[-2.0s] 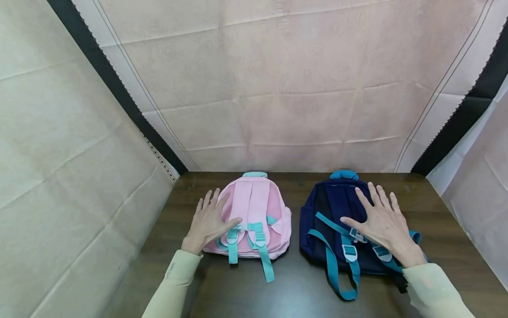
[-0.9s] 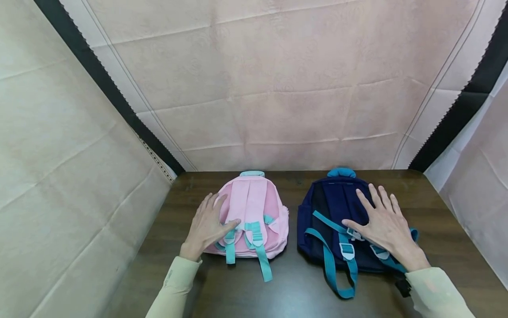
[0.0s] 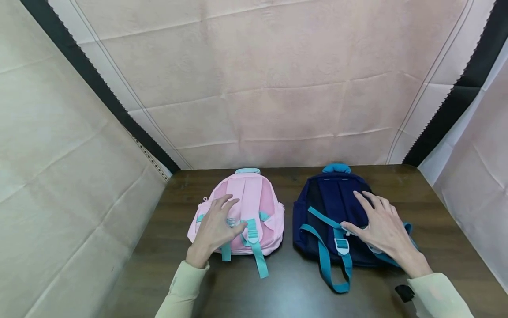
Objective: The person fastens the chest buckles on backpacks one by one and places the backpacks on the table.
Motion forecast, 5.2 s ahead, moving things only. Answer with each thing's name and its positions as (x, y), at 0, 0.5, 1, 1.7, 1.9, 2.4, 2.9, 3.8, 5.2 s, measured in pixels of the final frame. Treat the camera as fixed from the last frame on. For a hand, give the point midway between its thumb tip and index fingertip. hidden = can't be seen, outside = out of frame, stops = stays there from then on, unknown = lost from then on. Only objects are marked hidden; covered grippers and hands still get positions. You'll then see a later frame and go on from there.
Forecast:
left hand: (240, 212) (256, 221) (273, 230) (301, 240) (309, 240) (323, 232) (332, 226) (340, 228) (347, 231)
right hand: (346, 208) (351, 216) (355, 225) (359, 231) (358, 230) (354, 230) (352, 231) (349, 232) (347, 235)

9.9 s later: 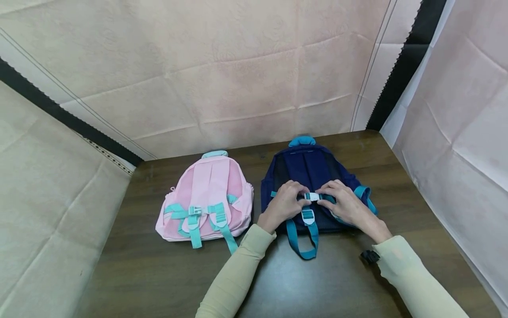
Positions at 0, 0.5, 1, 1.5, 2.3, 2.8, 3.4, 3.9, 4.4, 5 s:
left hand: (308, 197) (307, 198) (302, 199) (290, 197) (258, 196) (237, 198) (211, 198) (195, 202) (195, 209) (196, 209)
right hand: (316, 198) (316, 198) (315, 197) (309, 193) (280, 201) (258, 203) (237, 208) (224, 212) (211, 209) (206, 210)

